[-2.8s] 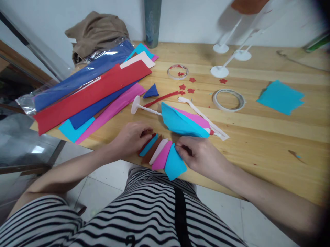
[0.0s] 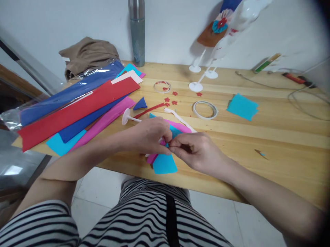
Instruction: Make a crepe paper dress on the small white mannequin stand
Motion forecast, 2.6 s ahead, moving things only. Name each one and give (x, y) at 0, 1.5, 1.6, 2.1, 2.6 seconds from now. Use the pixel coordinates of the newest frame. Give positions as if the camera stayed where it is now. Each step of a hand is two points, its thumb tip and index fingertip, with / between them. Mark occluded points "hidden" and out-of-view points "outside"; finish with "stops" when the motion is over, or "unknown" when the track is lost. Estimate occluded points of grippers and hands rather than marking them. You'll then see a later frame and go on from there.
multicolored crepe paper skirt pieces on a string: (161, 158) (145, 174) (146, 172) (149, 172) (157, 172)
left hand: (170, 151)/(164, 149) (136, 171)/(130, 154) (134, 168)/(128, 157) (137, 170)/(142, 165) (148, 161)/(156, 168)
right hand: (171, 146)/(175, 156) (160, 151)/(146, 149) (160, 153)/(148, 152) (156, 160)/(151, 156) (162, 168)/(158, 161)

